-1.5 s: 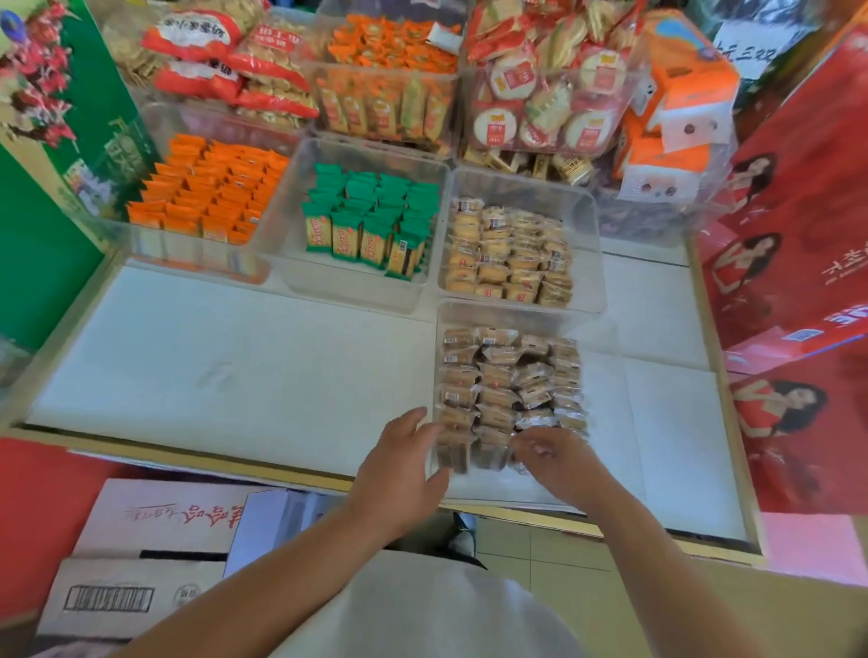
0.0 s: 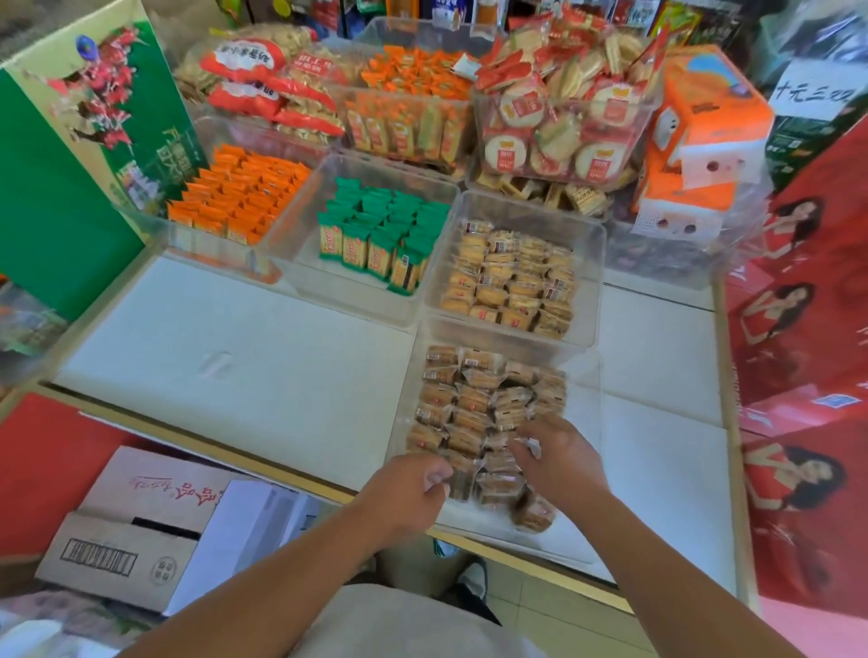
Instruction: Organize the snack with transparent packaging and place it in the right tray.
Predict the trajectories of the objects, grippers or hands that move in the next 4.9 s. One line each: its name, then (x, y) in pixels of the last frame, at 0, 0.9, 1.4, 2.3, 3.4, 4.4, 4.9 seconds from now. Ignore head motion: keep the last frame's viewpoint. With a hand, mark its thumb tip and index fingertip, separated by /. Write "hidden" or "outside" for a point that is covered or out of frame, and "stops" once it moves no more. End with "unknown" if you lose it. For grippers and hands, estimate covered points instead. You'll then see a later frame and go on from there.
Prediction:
clear plastic tray of brown snacks in transparent wrappers: (494, 427) (494, 427) (494, 427) (494, 427) (496, 427) (651, 470) (690, 459)
left hand: (447, 481)/(452, 464) (440, 440)/(447, 423) (426, 462)/(437, 446) (402, 471)/(403, 442) (404, 469)/(400, 405) (583, 537)/(588, 455) (653, 526)/(630, 441)
right hand: (513, 439)/(517, 437) (512, 374)/(518, 376) (490, 469)/(495, 426) (503, 504)/(505, 438) (540, 480)/(565, 457) (617, 567)/(636, 582) (638, 549)/(657, 555)

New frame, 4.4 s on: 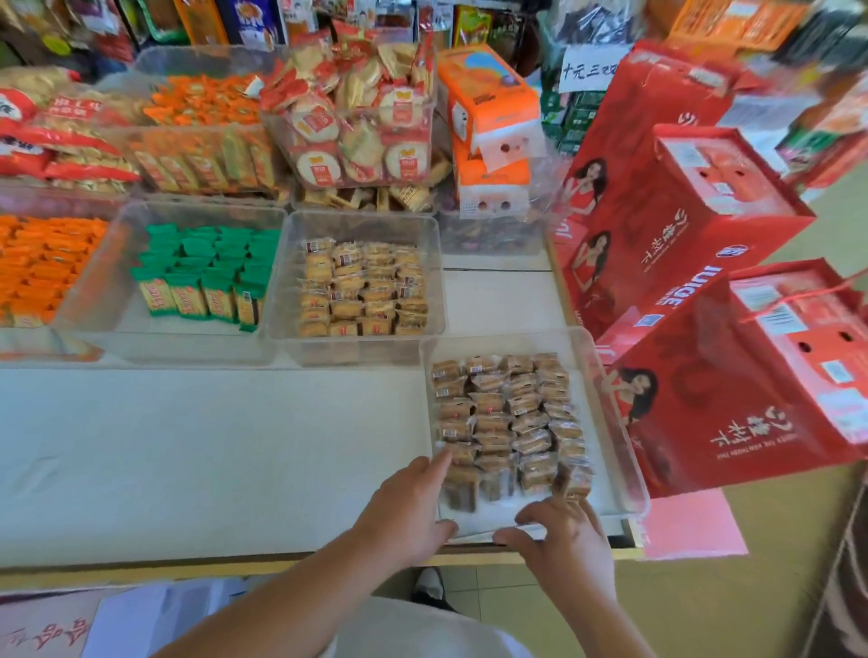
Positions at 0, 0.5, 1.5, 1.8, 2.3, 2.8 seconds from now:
clear plastic tray of brown snacks in transparent wrappers: (522, 427) (554, 405) (538, 309) (535, 312) (529, 310) (523, 287)
left hand: (462, 515)/(451, 437) (517, 482)/(486, 410) (473, 347)/(475, 334) (461, 338)/(462, 312) (454, 323)/(446, 322) (459, 306)/(444, 310)
right hand: (496, 531)/(520, 536) (518, 505)/(534, 504) (477, 343)/(487, 338) (482, 350)/(461, 330) (506, 373)/(512, 358) (518, 332)/(518, 342)

